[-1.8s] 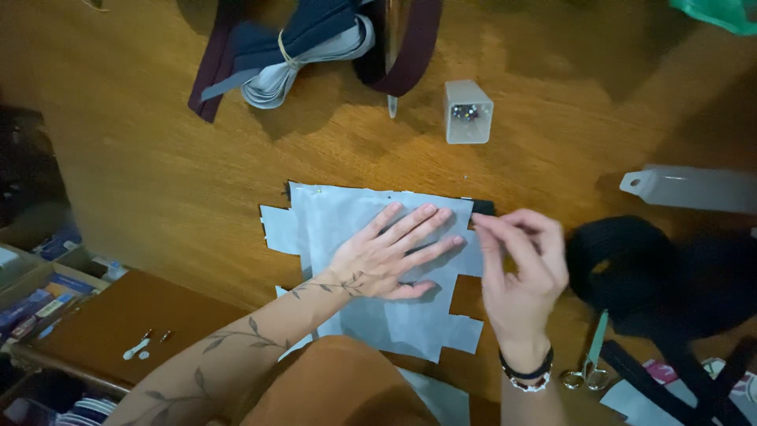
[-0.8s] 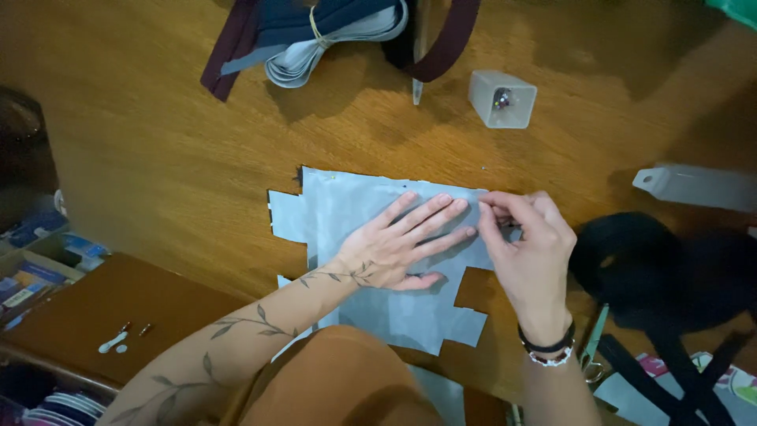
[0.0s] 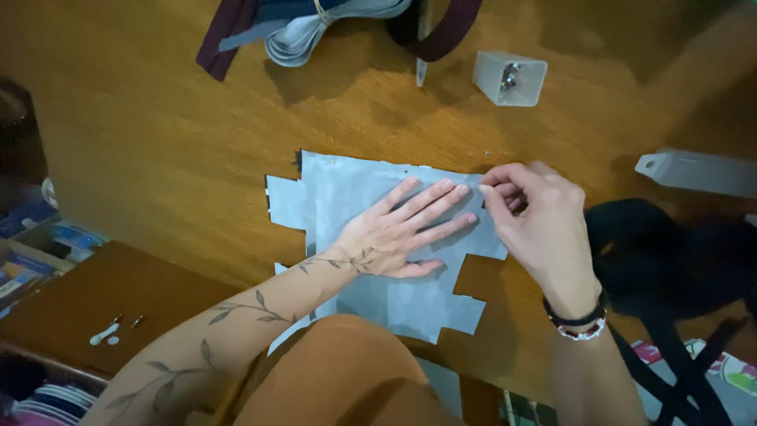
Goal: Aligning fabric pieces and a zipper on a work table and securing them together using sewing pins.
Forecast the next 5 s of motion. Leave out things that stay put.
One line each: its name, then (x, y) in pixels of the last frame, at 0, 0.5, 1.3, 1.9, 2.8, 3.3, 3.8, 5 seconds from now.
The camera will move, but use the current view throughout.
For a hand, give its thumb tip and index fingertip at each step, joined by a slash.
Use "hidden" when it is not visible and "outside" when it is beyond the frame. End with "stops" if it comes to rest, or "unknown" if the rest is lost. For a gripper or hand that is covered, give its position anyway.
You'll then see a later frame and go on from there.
right hand: (489, 191)/(483, 187) (486, 189)/(480, 186) (486, 193)/(480, 184) (492, 191)/(492, 190) (494, 193)/(496, 193) (490, 199)/(488, 200) stops

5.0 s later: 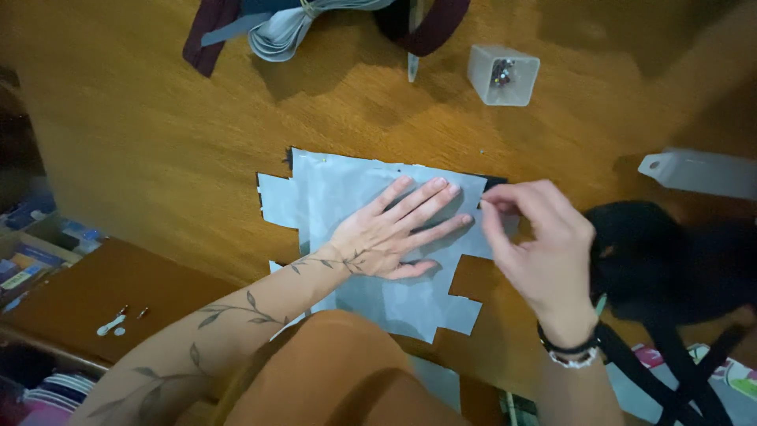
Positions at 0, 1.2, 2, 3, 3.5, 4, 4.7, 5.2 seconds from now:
light blue fabric layers with black zipper: (380, 243) (378, 248) (387, 260) (382, 263) (384, 263) (386, 265) (382, 264) (380, 280)
left hand: (440, 266)/(468, 216) (435, 269)/(464, 220) (460, 185)/(449, 182) (434, 189)/(451, 192) (433, 189)/(450, 190) (407, 195)/(436, 186) (394, 230)/(378, 170) (376, 240)/(391, 197)
right hand: (491, 198)/(487, 200) (478, 185)/(480, 185) (475, 195)/(474, 189) (477, 195)/(471, 195) (475, 205)/(468, 205) (514, 233)/(503, 216) (408, 225)/(460, 180) (373, 251)/(403, 222)

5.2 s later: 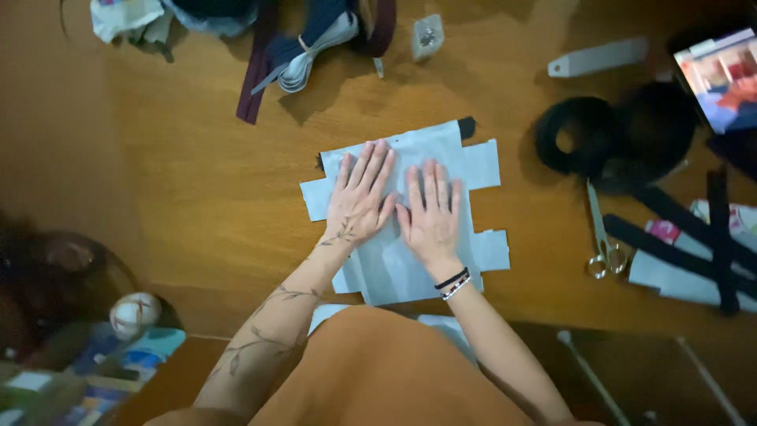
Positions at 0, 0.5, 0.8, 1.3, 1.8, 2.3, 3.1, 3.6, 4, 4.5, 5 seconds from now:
light blue fabric layers with black zipper: (408, 217) (413, 226) (417, 224) (422, 230) (426, 235) (411, 261) (405, 267) (419, 261) (396, 234) stops
left hand: (396, 193)/(395, 153) (404, 209)/(394, 161) (420, 242)/(432, 198) (454, 229)/(476, 183) (454, 227)/(469, 179) (389, 241)/(385, 187) (352, 242)/(346, 203) (353, 311)/(345, 298) (350, 294)/(346, 286) (377, 247)/(371, 210) (377, 225)/(355, 177)
right hand: (397, 203)/(410, 170) (461, 282)/(494, 272) (468, 282)/(493, 281) (483, 284)/(489, 284) (466, 291)/(490, 291) (470, 280)/(480, 280) (480, 260)/(492, 261) (443, 169)/(444, 168) (365, 152)/(366, 135) (406, 247)/(410, 233) (411, 212)/(413, 193)

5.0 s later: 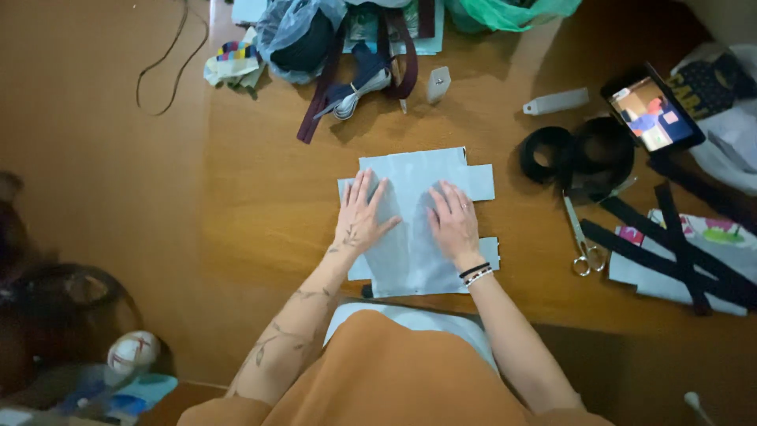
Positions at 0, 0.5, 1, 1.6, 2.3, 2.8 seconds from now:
left hand: (400, 220)/(386, 180) (421, 249)/(431, 236) (449, 261)/(466, 236) (433, 203)/(420, 164) (425, 201)/(398, 161) (407, 184)/(381, 156)
right hand: (428, 207)/(430, 191) (421, 305)/(414, 300) (428, 308)/(413, 292) (433, 291)/(416, 281) (432, 193)/(452, 155) (442, 186)/(460, 154)

